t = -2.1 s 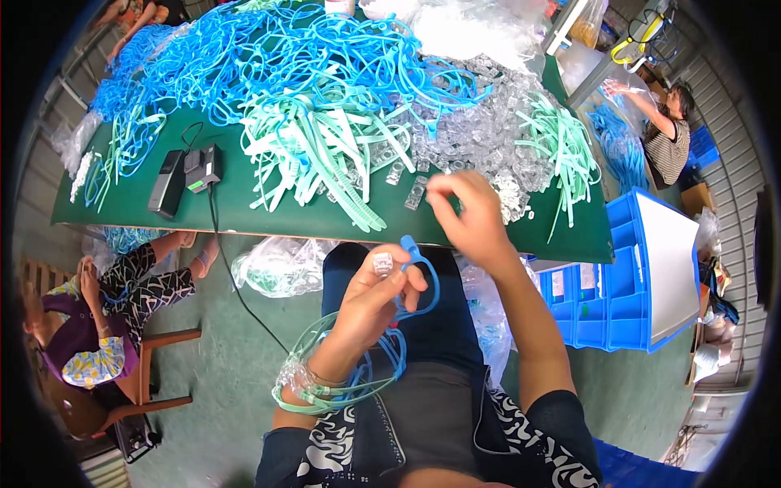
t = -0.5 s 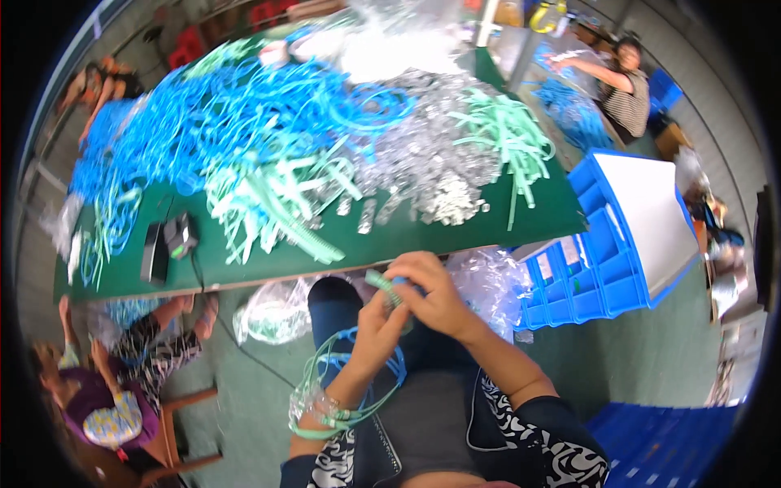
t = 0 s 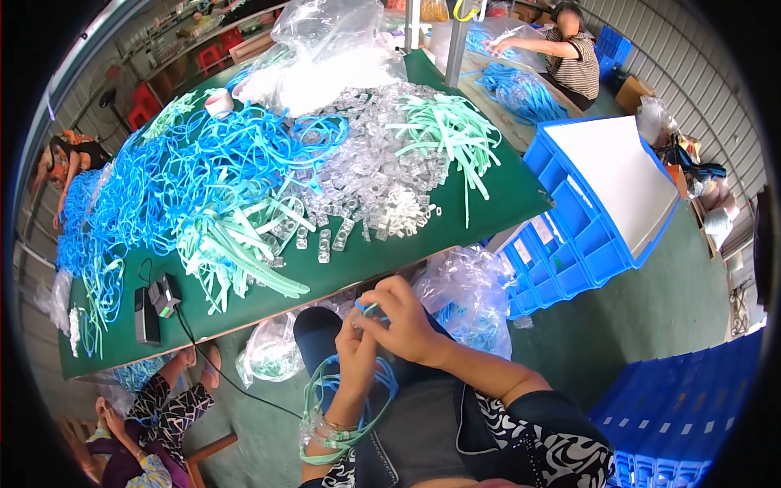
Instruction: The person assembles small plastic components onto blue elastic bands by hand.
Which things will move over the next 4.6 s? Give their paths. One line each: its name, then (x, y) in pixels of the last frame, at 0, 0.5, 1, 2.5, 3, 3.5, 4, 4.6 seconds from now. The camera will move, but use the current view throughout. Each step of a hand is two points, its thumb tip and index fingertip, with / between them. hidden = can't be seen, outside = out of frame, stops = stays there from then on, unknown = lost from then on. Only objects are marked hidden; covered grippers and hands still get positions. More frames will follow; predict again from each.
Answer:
blue goggle frame: (372, 311) (351, 315) (353, 317) (367, 329) (413, 356) (420, 370) (428, 387) (425, 361)
mint green strap: (370, 312) (369, 309) (384, 329) (411, 346) (410, 368) (430, 340) (455, 312) (428, 316)
bunch of assembled goggle frames with straps: (344, 409) (341, 417) (329, 413) stops
left hand: (374, 322)/(373, 304) (350, 319)/(354, 303) (373, 330)/(366, 306) (394, 340)/(387, 317) (404, 369)/(409, 359) (410, 364)/(415, 362) (423, 380)/(423, 376) (426, 362)/(422, 362)
right hand: (366, 316)/(366, 297) (381, 317)/(372, 306) (386, 323)/(381, 321) (402, 324)/(396, 326) (417, 343)/(410, 344) (420, 300)/(410, 310) (465, 259)/(451, 276) (411, 294)/(417, 297)

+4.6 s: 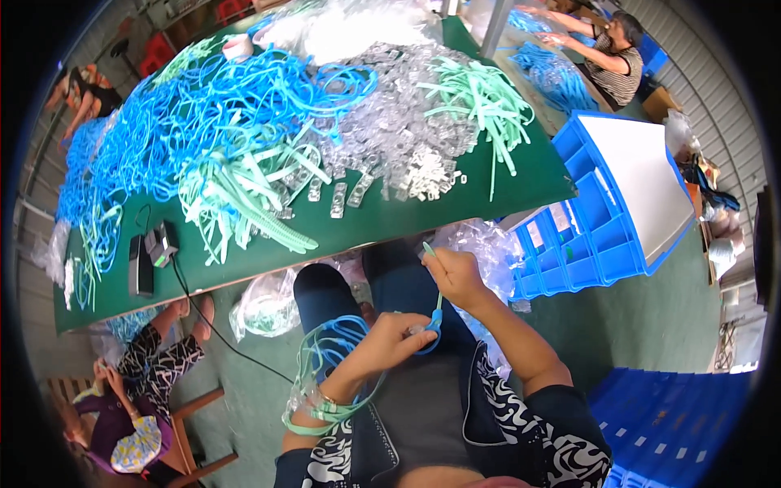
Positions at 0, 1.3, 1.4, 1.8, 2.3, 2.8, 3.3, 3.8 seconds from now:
blue goggle frame: (431, 334) (405, 319) (405, 314) (399, 323) (398, 328) (390, 317) (384, 316) (397, 318)
mint green strap: (438, 287) (405, 273) (403, 275) (398, 291) (389, 298) (399, 298) (387, 294) (395, 286)
clear plastic buckle: hidden (351, 297) (347, 295) (350, 298) (350, 303) (345, 295) (333, 292) (380, 293)
small white strap loop: hidden hidden (379, 289) (382, 293) (382, 298) (394, 297) (392, 295) hidden
bunch of assembled goggle frames with straps: (327, 376) (330, 380) (329, 380) (321, 381) (337, 384) (343, 381) (337, 381) (323, 377)
left hand: (432, 335)/(427, 334) (377, 289)/(379, 280) (374, 289)/(377, 281) (375, 295)/(378, 282) (375, 298)/(375, 292) (368, 291)/(369, 294) (353, 288)/(357, 291) (370, 288)/(382, 287)
right hand: (424, 262)/(429, 266) (395, 280)/(389, 282) (409, 269)/(395, 278) (405, 290)/(408, 291) (393, 298)/(396, 296) (394, 307)/(395, 291) (391, 302)/(391, 288) (408, 294)/(399, 282)

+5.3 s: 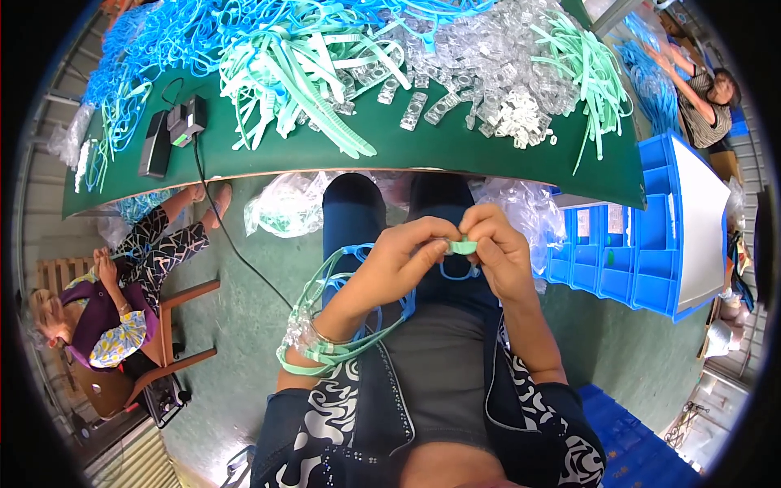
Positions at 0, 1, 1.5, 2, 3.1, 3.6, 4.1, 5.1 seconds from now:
blue goggle frame: (456, 271) (445, 272) (439, 272) (445, 232) (428, 272) (415, 221) hidden hidden
mint green strap: (463, 246) (455, 261) (451, 249) (446, 254) (459, 232) (419, 182) hidden hidden
clear plastic buckle: (447, 246) (424, 270) (422, 264) (421, 258) hidden (417, 199) hidden hidden
bunch of assembled goggle frames with straps: (342, 314) (337, 311) (334, 315) (332, 317) (322, 330) (328, 321) (321, 302) (296, 327)
left hand: (444, 242)/(448, 238) (430, 251)/(430, 263) (438, 253)/(441, 240) (447, 265)/(444, 244) (437, 245)/(445, 254) (398, 201)/(419, 192) (435, 192)/(446, 180) (356, 176)/(342, 152)
right hand: (480, 247)/(471, 245) (445, 270)/(445, 253) (452, 253)/(460, 243) (465, 249)/(465, 252) (457, 235)/(460, 228) (415, 236)/(413, 217) (319, 268)/(304, 253) (427, 104)/(411, 109)

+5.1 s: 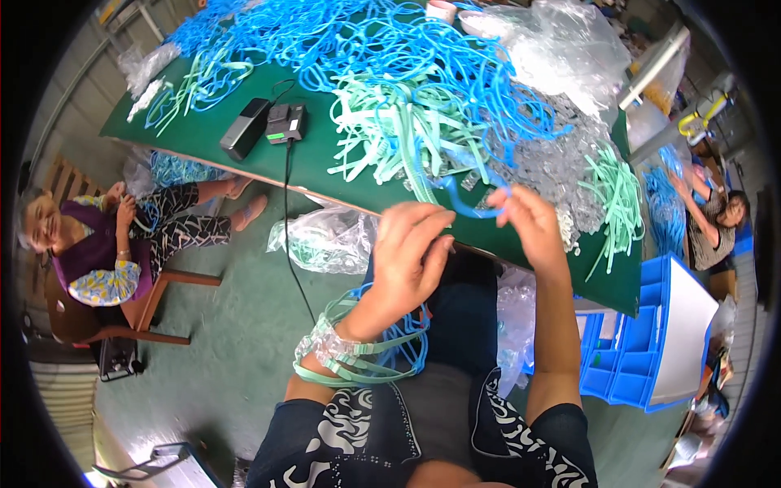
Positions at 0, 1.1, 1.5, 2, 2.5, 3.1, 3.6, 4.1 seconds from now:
blue goggle frame: (476, 201) (476, 294) (457, 272) (462, 273) (454, 273) (450, 279) (435, 286) (433, 285)
mint green strap: hidden (520, 291) (470, 289) (473, 300) (476, 317) (477, 325) (476, 331) (479, 320)
bunch of assembled goggle frames with straps: (360, 342) (366, 345) (358, 344) (362, 344) (370, 343) (380, 348) (368, 345) (364, 343)
left hand: (448, 238)/(450, 217) (466, 284)/(474, 280) (458, 287)/(462, 272) (459, 289)/(464, 272) (465, 296)/(478, 278) (462, 303)/(477, 286) (457, 312)/(474, 292) (461, 315)/(475, 296)
right hand: (505, 201)/(491, 201) (526, 304)/(525, 289) (476, 300)/(473, 289) (479, 301)/(468, 296) (480, 301)/(471, 299) (477, 300)/(467, 300) (482, 304)/(471, 304) (482, 306)/(471, 304)

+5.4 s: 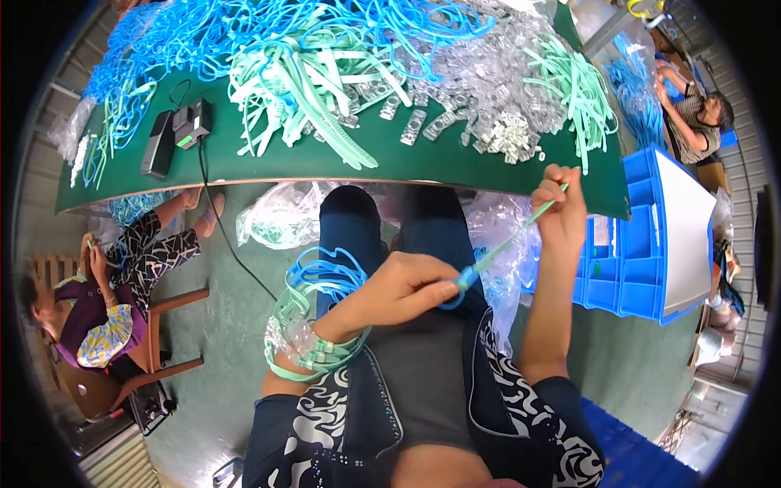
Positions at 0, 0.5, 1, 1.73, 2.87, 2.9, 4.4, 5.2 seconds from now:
blue goggle frame: (459, 288) (473, 275) (445, 261) (443, 244) (445, 244) (445, 245) (445, 251) (442, 253)
mint green strap: (519, 229) (501, 224) (522, 216) (501, 193) (477, 229) (477, 231) (457, 231) (455, 238)
small white strap loop: hidden hidden hidden (466, 139) (452, 218) (452, 219) hidden hidden
bunch of assembled goggle frames with straps: (314, 320) (327, 313) (363, 274) (357, 257) (343, 289) (343, 290) (339, 303) (332, 307)
left hand: (452, 282)/(455, 278) (473, 266)/(468, 267) (502, 172)/(508, 160) (453, 152)/(468, 144) (443, 218)/(449, 210) (444, 219)/(449, 214) (431, 205)/(442, 217) (428, 217)/(439, 228)
right hand: (574, 174)/(560, 187) (500, 192)/(497, 192) (524, 198)/(508, 207) (504, 188)/(489, 191) (463, 228)/(468, 222) (461, 229)/(466, 223) (457, 242)/(458, 221) (448, 244)/(449, 230)

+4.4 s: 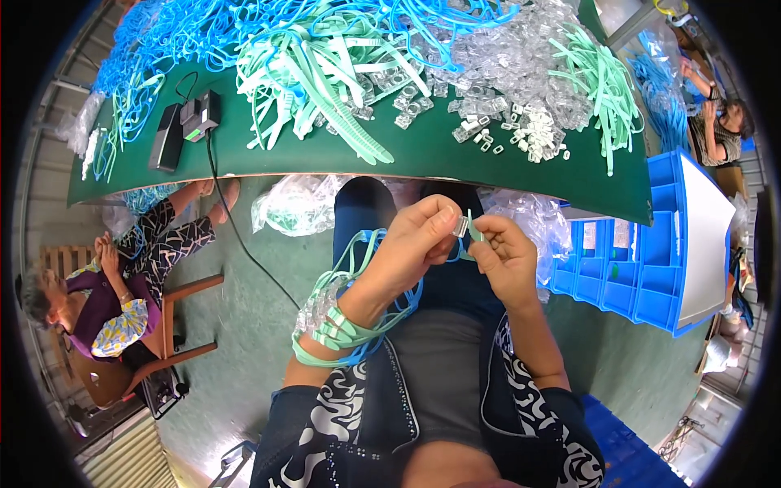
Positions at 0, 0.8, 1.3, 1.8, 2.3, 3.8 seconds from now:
blue goggle frame: (461, 254) (458, 255) (445, 267) (439, 280) hidden (449, 227)
mint green strap: (475, 232) (472, 240) (474, 239) (468, 250) (462, 264) (448, 240)
clear plastic buckle: (461, 226) (456, 232) (458, 234) (449, 252) (439, 274) (417, 246)
bunch of assembled goggle frames with straps: (350, 307) (343, 309) (342, 311) (336, 320) (347, 317) (336, 319)
left hand: (448, 207)/(459, 218) (445, 219)/(456, 230) (453, 229)/(449, 228) (451, 247)/(454, 246) (442, 260)/(438, 267) (444, 249)/(444, 233)
right hand: (475, 244)/(476, 222) (465, 246)/(467, 231) (477, 243)/(474, 247) (453, 260)/(456, 244) (452, 271)/(457, 255) (466, 237)/(468, 238)

